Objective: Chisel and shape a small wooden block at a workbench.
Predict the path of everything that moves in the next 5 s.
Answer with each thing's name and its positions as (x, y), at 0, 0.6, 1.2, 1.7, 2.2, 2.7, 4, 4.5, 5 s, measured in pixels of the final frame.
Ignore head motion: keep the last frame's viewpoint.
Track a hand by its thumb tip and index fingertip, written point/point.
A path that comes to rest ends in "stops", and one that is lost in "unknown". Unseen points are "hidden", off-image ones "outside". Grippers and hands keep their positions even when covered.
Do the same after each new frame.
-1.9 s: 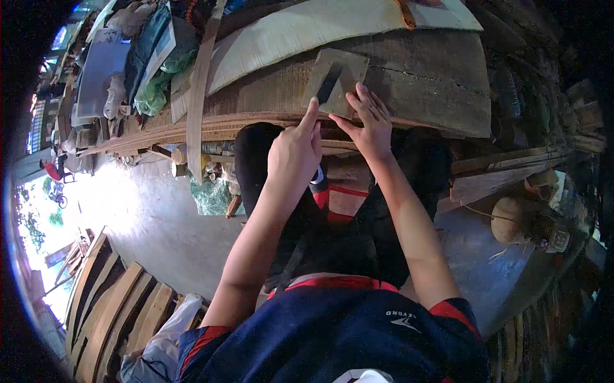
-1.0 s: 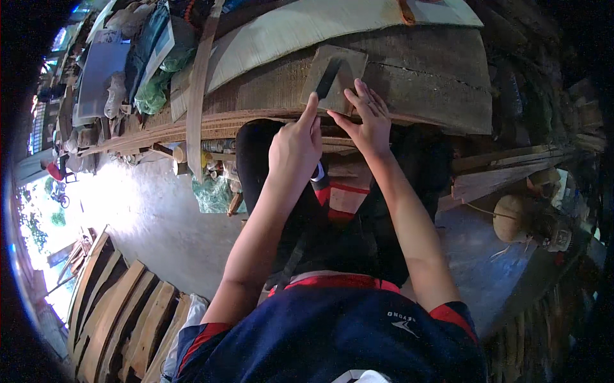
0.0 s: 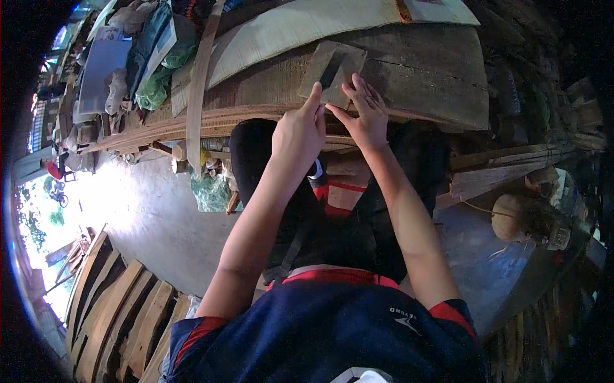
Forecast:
small square wooden block: (340, 75) (342, 74) (332, 70) (328, 69) (338, 73) stops
blue-handled flat chisel: (327, 79) (331, 68) (331, 86) (331, 83) (323, 85) (310, 94) (313, 95) (314, 95) (314, 90)
left hand: (320, 115)/(317, 89) (325, 100)/(322, 76) (323, 122)/(321, 96) (324, 117)/(322, 92) (316, 121)/(310, 94) (303, 130)/(302, 100) (306, 128)/(305, 99) stops

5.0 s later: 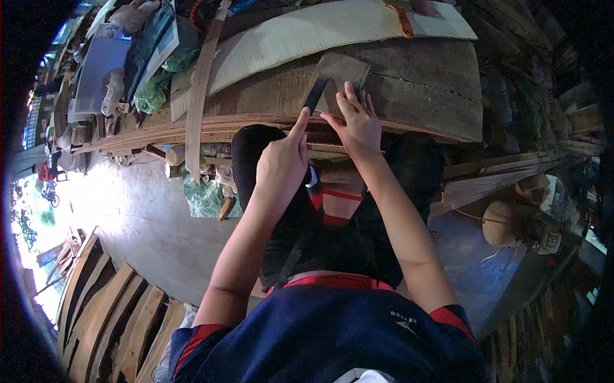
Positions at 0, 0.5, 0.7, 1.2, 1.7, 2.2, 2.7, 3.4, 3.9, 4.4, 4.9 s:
blue-handled flat chisel: (313, 101) (321, 98) (324, 76) (333, 74) (338, 83) (318, 96) (299, 114) (303, 100) (303, 104) (310, 78) (317, 70)
left hand: (305, 138)/(305, 108) (312, 134)/(313, 106) (317, 114)/(316, 87) (325, 113)/(325, 86) (327, 121)/(328, 94) (309, 136)/(311, 106) (288, 153)/(290, 125) (293, 139)/(296, 109) (296, 139)/(298, 110) (304, 117)/(305, 90) (310, 111)/(312, 85)

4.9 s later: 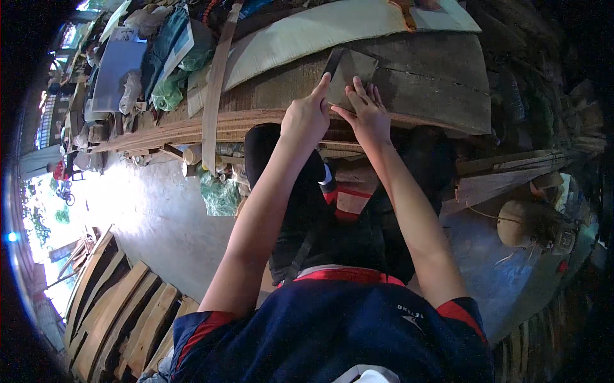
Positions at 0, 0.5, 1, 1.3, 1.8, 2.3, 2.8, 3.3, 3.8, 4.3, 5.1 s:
small square wooden block: (346, 77) (345, 77) (354, 82) (356, 90) (356, 91) (356, 92) (355, 91) (356, 91) (356, 91) (360, 90) (359, 87)
blue-handled flat chisel: (331, 67) (331, 71) (320, 118) (324, 114) (326, 102) (330, 99) (332, 99) (338, 90) (330, 99) (334, 107) (342, 80)
left hand: (325, 105)/(327, 81) (327, 105)/(328, 81) (313, 150)/(312, 129) (321, 146)/(319, 124) (317, 130)/(316, 109) (322, 129)/(323, 106) (326, 129)/(325, 106) (327, 120)/(327, 100) (321, 127)/(321, 105) (325, 134)/(324, 114) (332, 109)/(331, 89)
right hand: (336, 109)/(351, 89) (336, 110)/(348, 89) (349, 115)/(362, 96) (342, 119)/(370, 78) (339, 117)/(370, 65) (340, 114)/(370, 65) (339, 112)/(370, 63) (341, 113)/(368, 62) (341, 111)/(367, 61) (344, 109)/(369, 59) (342, 107)/(369, 57)

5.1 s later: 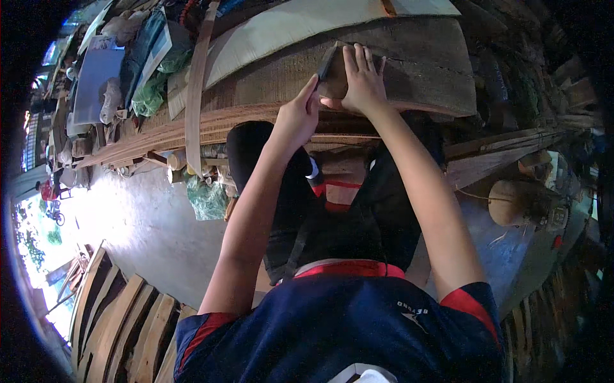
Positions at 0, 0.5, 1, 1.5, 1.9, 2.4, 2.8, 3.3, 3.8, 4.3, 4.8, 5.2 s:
blue-handled flat chisel: (323, 70) (317, 75) (323, 71) (324, 77) (324, 72) (326, 68) (333, 61) (315, 69) (254, 82) (259, 86) stops
paintbrush with orange wooden handle: (389, 7) (389, 7) (389, 7) (389, 7) (389, 7) (389, 7) (389, 7) (389, 7) (389, 7) outside outside (378, 83)
left hand: (315, 100)/(313, 80) (305, 99)/(307, 82) (312, 97)/(311, 81) (316, 100)/(315, 86) (315, 99)/(314, 84) (319, 92)/(318, 73) (327, 80)/(323, 66) (318, 80)/(312, 69) (263, 83)/(257, 78) (344, 111)/(353, 85) (337, 120)/(339, 97) (318, 116)/(310, 93)

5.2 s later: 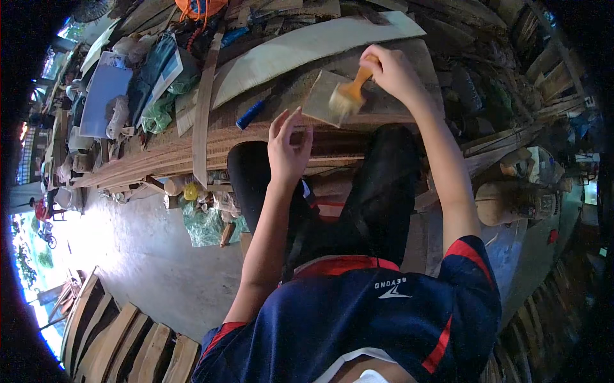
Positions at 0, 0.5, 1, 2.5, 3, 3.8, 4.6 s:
small square wooden block: (325, 98) (325, 98) (325, 98) (251, 162) (267, 172) (285, 168) (296, 171)
paintbrush with orange wooden handle: (353, 89) (371, 59) (347, 105) (404, 79) (322, 67) (383, 74) (413, 94)
left hand: (309, 130)/(301, 111) (310, 140)/(303, 122) (318, 142)/(313, 126) (246, 178)/(252, 169) (261, 187)/(264, 174) (279, 190)/(276, 175) (287, 190)/(285, 176)
right hand: (362, 57)/(363, 53) (368, 44)/(373, 44) (366, 63)/(374, 64) (403, 65)/(407, 67) (328, 54)/(329, 56) (375, 64)/(376, 66) (417, 84)/(417, 85)

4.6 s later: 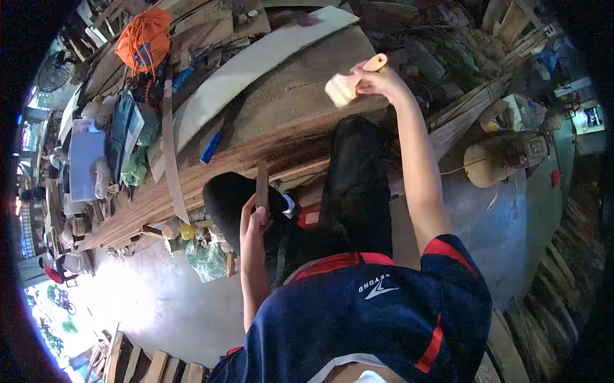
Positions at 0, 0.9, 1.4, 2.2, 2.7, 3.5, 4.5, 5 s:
small square wooden block: (262, 188) (271, 189) (271, 114) (264, 104) (277, 108) (282, 109) stops
blue-handled flat chisel: (217, 137) (217, 137) (217, 137) (217, 137) (217, 137) (228, 152) (248, 184) (237, 185)
paintbrush with orange wooden handle: (353, 81) (357, 89) (349, 95) (324, 89) (342, 96) (340, 102) (342, 61) (342, 61)
left hand: (260, 208)/(257, 195) (265, 206)/(268, 195) (288, 132)/(256, 115) (263, 116)/(249, 104) (287, 129)/(272, 110) (237, 166)/(224, 151) (262, 198)/(252, 193) (253, 202)/(245, 197)
right hand: (363, 70)/(364, 71) (354, 83)/(355, 84) (345, 92)/(346, 94) (325, 94)/(321, 83) (339, 101)/(340, 95) (339, 120)/(332, 102) (300, 116)/(302, 125) (266, 137)/(277, 139)

